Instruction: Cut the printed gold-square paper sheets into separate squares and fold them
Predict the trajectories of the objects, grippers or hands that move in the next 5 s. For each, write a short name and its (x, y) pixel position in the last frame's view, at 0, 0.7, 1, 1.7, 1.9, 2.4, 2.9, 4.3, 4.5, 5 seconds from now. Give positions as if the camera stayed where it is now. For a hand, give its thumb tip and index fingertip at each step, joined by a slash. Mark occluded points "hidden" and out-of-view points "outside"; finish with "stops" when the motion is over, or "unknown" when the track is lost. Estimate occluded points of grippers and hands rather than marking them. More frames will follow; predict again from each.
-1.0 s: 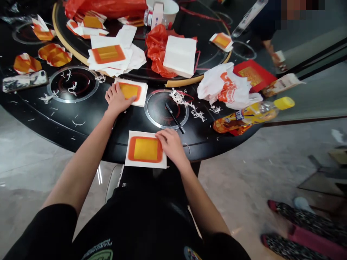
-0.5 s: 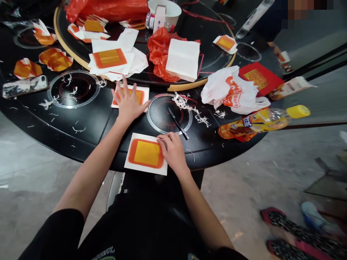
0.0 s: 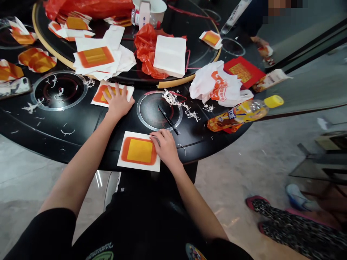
small stack of gold-square papers: (139, 151) (140, 150) (140, 150) (136, 150) (135, 150) (134, 152) stops
thick stack of gold-square papers: (112, 95) (98, 99) stops
black craft knife: (169, 120) (169, 120) (163, 117) (177, 146) (174, 144) (170, 146) (167, 145) (156, 137) (154, 136) (143, 132)
left hand: (133, 98)/(125, 86) (125, 105)/(118, 91) (156, 145)/(157, 130) (151, 144)/(151, 136) (151, 143)/(151, 136) (155, 159)/(162, 142) (157, 173)/(159, 147) (146, 161)/(151, 142) stops
right hand: (151, 137)/(149, 136) (158, 126)/(160, 121) (167, 119)/(166, 119) (180, 149)/(175, 146) (176, 146)/(171, 144) (167, 146)/(162, 145) (169, 145)/(164, 144) (161, 137)/(155, 139) (158, 134)/(152, 137) (146, 130)/(142, 133)

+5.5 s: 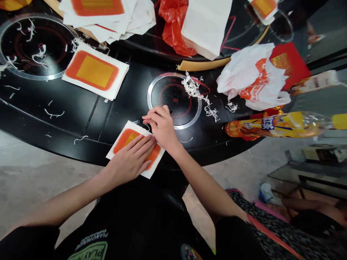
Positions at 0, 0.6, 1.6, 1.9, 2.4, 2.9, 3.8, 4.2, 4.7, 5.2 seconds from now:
small stack of gold-square papers: (136, 149) (140, 151) (128, 151) (131, 150) (129, 149) (131, 149) (130, 148) (133, 141) stops
black craft knife: (146, 121) (152, 108) (160, 106) stops
left hand: (152, 161)/(156, 141) (156, 165)/(159, 146) (120, 148)/(118, 135) (123, 146)/(123, 135) (124, 144)/(125, 134) (126, 145)/(126, 135) (128, 146)/(125, 133) (137, 148)/(122, 133) (139, 150)/(124, 127) (141, 161)/(155, 154)
right hand: (147, 116)/(140, 121) (153, 116)/(146, 107) (156, 163)/(159, 155) (161, 164)/(162, 159) (158, 172)/(156, 164) (164, 165)/(155, 163) (164, 157)/(163, 157) (158, 149)/(158, 150) (163, 146)/(161, 146) (151, 165)/(154, 145)

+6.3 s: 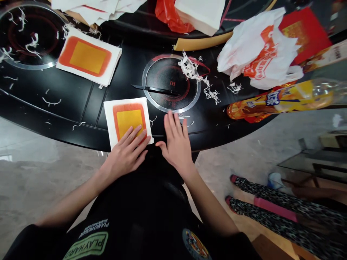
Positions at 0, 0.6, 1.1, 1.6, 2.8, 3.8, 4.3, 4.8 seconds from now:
small stack of gold-square papers: (128, 124) (129, 128) (132, 136) (131, 130) (96, 69) hidden hidden hidden
thick stack of gold-square papers: (88, 58) (88, 58) (88, 58) (88, 58) (94, 61) (160, 123) (163, 119) (163, 135)
left hand: (145, 151)/(154, 137) (141, 154)/(151, 145) (115, 129)/(103, 127) (126, 128)/(122, 124) (89, 78)/(64, 50) (154, 125)/(145, 114) (155, 122)/(148, 115) (151, 127)/(150, 122)
right hand: (150, 147)/(161, 116) (145, 143)/(151, 117) (144, 135)/(151, 107) (140, 133)/(143, 122) (109, 78)/(120, 67) (157, 130)/(159, 118) (160, 125)/(162, 118) (168, 132)/(163, 125)

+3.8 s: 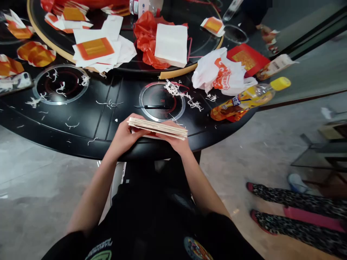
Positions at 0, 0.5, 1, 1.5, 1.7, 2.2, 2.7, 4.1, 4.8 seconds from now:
thick stack of gold-square papers: (157, 128) (159, 126) (161, 138) (167, 140) (168, 141) (166, 144) (162, 141) (160, 142) (161, 144)
left hand: (153, 130)/(146, 124) (154, 128)/(148, 125) (151, 134)/(150, 130) (149, 125)/(148, 123) (149, 125)/(150, 123) (142, 118)/(142, 122) (157, 122)/(158, 125) (138, 126)/(140, 129) (176, 127)/(180, 129)
right hand: (156, 134)/(156, 126) (158, 131)/(159, 127) (165, 135)/(160, 131) (167, 142)/(168, 136) (168, 145)/(170, 142) (169, 146)/(170, 144) (164, 144)/(167, 146) (163, 145)/(167, 146) (161, 145)/(169, 148)

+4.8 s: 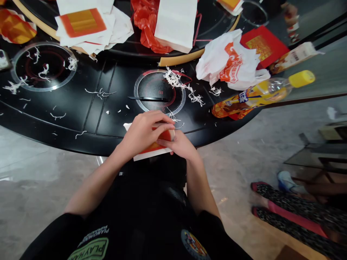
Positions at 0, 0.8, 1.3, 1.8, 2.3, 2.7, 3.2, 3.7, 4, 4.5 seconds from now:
thick stack of gold-square papers: (152, 142) (169, 119) (164, 123) (158, 128) (113, 72) (114, 80) (113, 76) stops
left hand: (170, 124)/(174, 126) (148, 99)/(148, 101) (156, 119)/(148, 110) (149, 123)/(143, 119) (111, 73)/(101, 71) (114, 87)/(101, 63) (123, 93)/(126, 85) (126, 92)/(127, 83) stops
right hand: (154, 141)/(163, 144) (168, 128)/(166, 123) (167, 129)/(166, 125) (163, 128)/(160, 126) (144, 87)/(143, 76) (165, 97)/(165, 95) (167, 44)/(164, 37) (168, 42)/(167, 35) (169, 38)/(166, 39) (166, 41)/(166, 37)

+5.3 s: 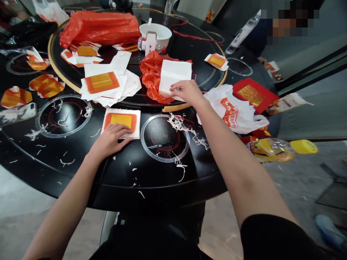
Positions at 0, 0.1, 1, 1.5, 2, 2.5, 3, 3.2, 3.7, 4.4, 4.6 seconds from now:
uncut sheets with two gold squares: (176, 76) (176, 76) (176, 76) (176, 76) (176, 76) (179, 70) (182, 170) (178, 177) (158, 178) (185, 228) (178, 229)
left hand: (133, 138)/(134, 133) (133, 138)/(134, 133) (132, 136)/(133, 134) (132, 136)/(133, 134) (131, 135)/(133, 134) (126, 130)/(127, 120) (152, 171)/(152, 135) (140, 178)/(135, 173) (128, 173)/(126, 171) (138, 173)/(124, 153) (143, 198)/(136, 184)
right hand: (168, 94)/(168, 91) (168, 94)/(169, 91) (169, 93)/(168, 91) (169, 93)/(169, 91) (172, 93)/(169, 91) (194, 80)/(186, 77) (215, 167)/(212, 163) (210, 181)/(208, 175) (184, 188)/(179, 187) (231, 248)/(237, 247) (210, 256)/outside

